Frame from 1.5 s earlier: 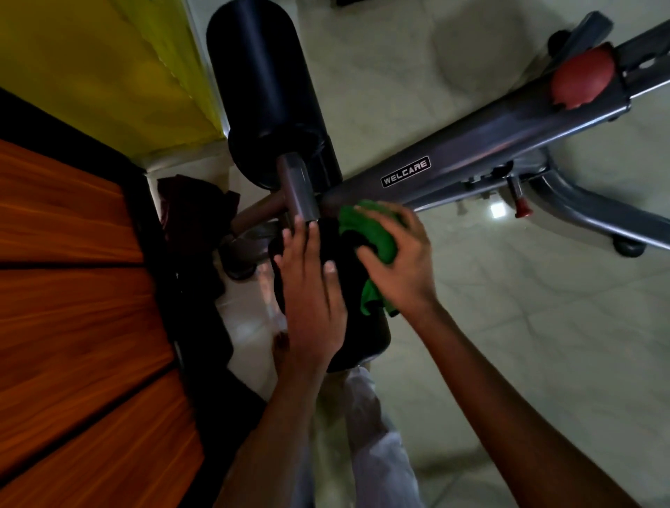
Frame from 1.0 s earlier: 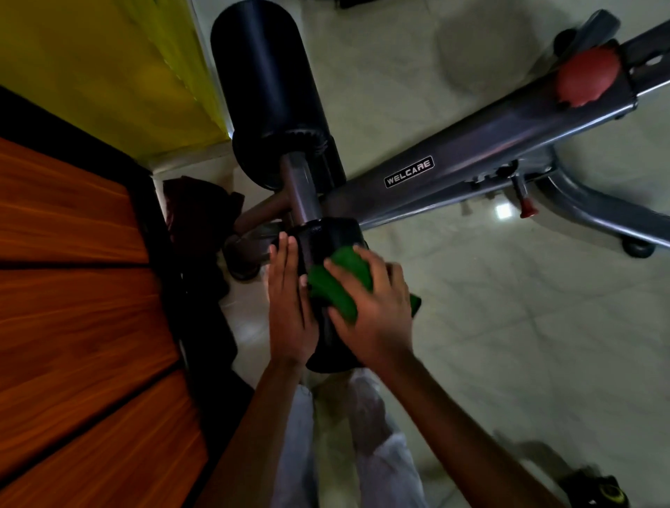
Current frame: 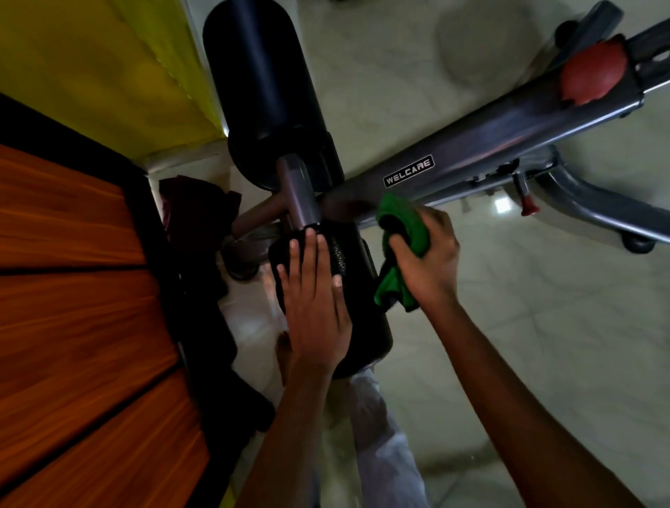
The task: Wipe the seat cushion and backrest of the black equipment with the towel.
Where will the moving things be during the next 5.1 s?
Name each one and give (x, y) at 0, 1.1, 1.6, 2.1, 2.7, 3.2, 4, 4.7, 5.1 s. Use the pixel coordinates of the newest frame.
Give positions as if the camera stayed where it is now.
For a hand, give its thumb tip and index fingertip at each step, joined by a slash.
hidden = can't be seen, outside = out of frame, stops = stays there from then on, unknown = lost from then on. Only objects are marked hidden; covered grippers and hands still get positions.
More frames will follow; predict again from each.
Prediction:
green towel with black trim: (403, 243) (376, 221) (350, 327) (370, 329) (264, 64) (269, 85) outside outside (255, 23)
left hand: (327, 276)/(310, 241) (313, 276)/(293, 245) (289, 293)/(270, 264) (289, 287)/(270, 257) (232, 81)/(218, 63) (220, 87)/(213, 75) (220, 82)/(211, 63) (247, 52)/(228, 31) (234, 55)/(220, 40)
right hand: (389, 238)/(399, 208) (367, 215)/(375, 179) (335, 345)/(328, 297) (358, 359)/(355, 305) (254, 73)/(257, 38) (256, 110)/(254, 61) (234, 13)/outside outside (243, 32)/outside

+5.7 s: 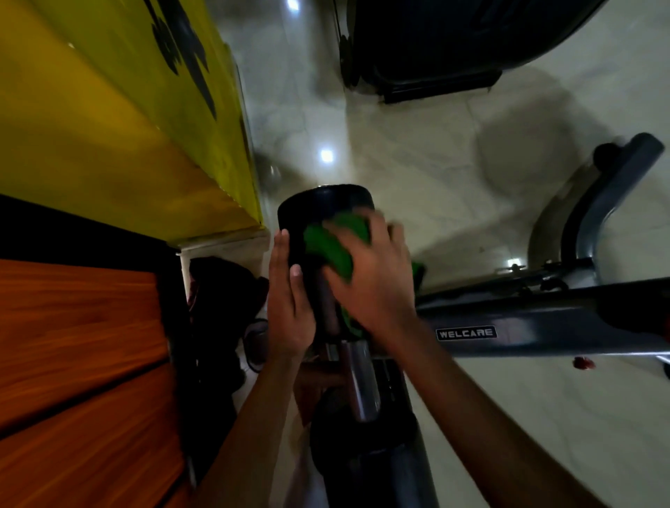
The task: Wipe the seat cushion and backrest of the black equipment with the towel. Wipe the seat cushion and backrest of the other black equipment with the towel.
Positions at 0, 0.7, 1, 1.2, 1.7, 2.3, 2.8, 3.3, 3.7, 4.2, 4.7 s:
green towel with black trim: (337, 247) (350, 213) (359, 274) (331, 192) (349, 236) (330, 207) (363, 283) outside hidden hidden hidden
left hand: (294, 266)/(284, 236) (300, 256)/(289, 225) (290, 258)/(282, 228) (282, 262)/(272, 235) (301, 254)/(289, 222) (286, 260)/(277, 231) (306, 270)/(296, 245) unknown
right hand: (324, 263)/(326, 218) (339, 223)/(347, 187) (346, 292)/(351, 246) (319, 201)/(330, 167) (334, 237)/(342, 198) (320, 211)/(329, 178) (349, 287)/(349, 244) unknown

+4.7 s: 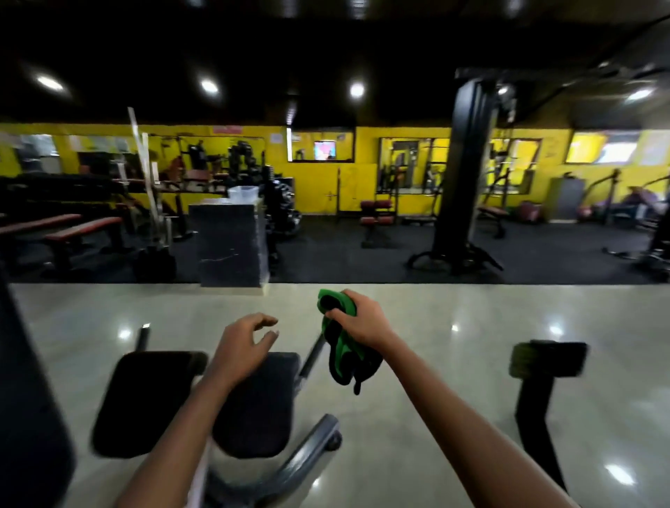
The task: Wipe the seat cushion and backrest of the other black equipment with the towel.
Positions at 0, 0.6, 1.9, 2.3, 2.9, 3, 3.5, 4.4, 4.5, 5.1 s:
green towel with black trim: (343, 340) (508, 326) outside outside outside outside outside outside outside outside
left hand: (280, 329)/(282, 320) (448, 302)/(451, 301) outside outside outside outside outside outside outside outside
right hand: (336, 309)/(339, 309) (502, 304)/(506, 305) outside outside outside outside outside outside outside outside

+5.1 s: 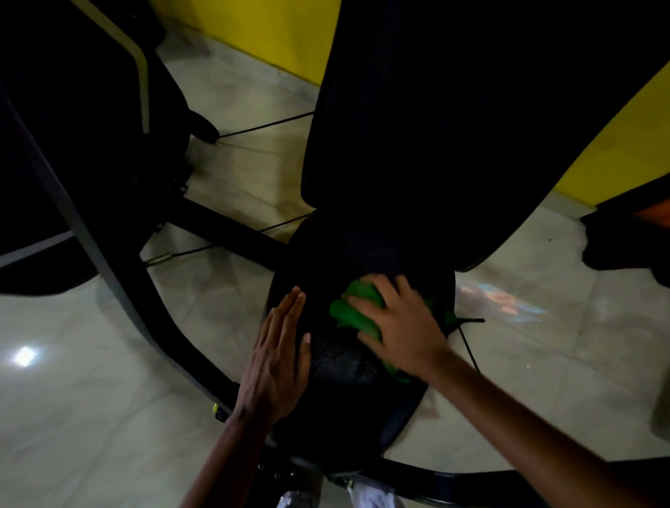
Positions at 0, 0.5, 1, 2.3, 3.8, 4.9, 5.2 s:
green towel with black trim: (361, 312) (342, 304) (314, 272) (297, 271) (330, 315) (389, 346) (324, 479)
left hand: (307, 333)/(301, 294) (304, 332)/(303, 299) (301, 331)/(301, 299) (303, 217)/(322, 199) (322, 258)/(347, 239) (330, 300)/(345, 257) (328, 308)/(343, 264)
right hand: (357, 336)/(348, 296) (340, 320)/(327, 284) (313, 292)/(299, 258) (293, 305)/(287, 270) (321, 336)/(315, 301) (379, 357)/(381, 318) (305, 506)/(291, 463)

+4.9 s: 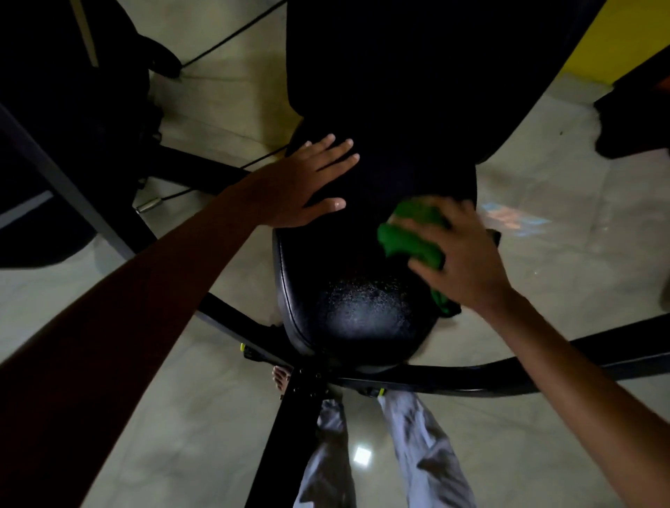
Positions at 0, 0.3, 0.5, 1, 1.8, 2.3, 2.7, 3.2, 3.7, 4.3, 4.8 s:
green towel with black trim: (416, 239) (368, 372) (313, 346) (430, 352) (468, 275) (476, 238) (481, 238) (471, 305) (449, 164) (326, 123) (302, 129)
left hand: (344, 203)/(353, 157) (344, 211)/(352, 164) (341, 211)/(350, 165) (397, 233)/(385, 194) (399, 230)/(386, 191) (397, 230)/(385, 193) (398, 230)/(385, 192) (400, 231)/(385, 193) (376, 247)/(358, 217) stops
right hand: (406, 252)/(403, 211) (353, 398)/(332, 363) (307, 363)/(280, 337) (410, 348)/(441, 305) (469, 238)/(480, 227) (474, 212)/(480, 203) (475, 212)/(482, 204) (458, 299)/(483, 262) (438, 165)/(450, 129) (314, 131)/(293, 100) (275, 151)/(261, 131)

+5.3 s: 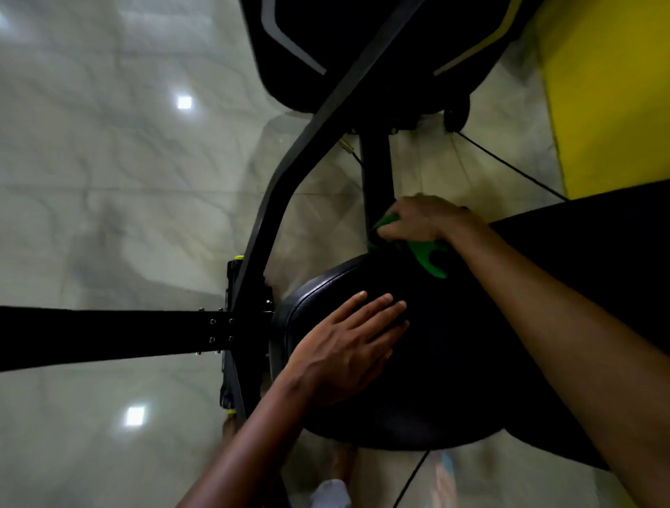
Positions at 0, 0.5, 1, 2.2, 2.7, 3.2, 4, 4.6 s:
green towel with black trim: (417, 247) (410, 246) (473, 271) (332, 294) (316, 308) (299, 323) (299, 378) (337, 383)
left hand: (387, 345)/(400, 315) (386, 345)/(399, 316) (388, 344)/(403, 319) (406, 278)/(436, 291) unknown
right hand: (375, 233)/(384, 229) (370, 237)/(370, 229) (460, 259)/(471, 234) (280, 324)/(314, 285) unknown

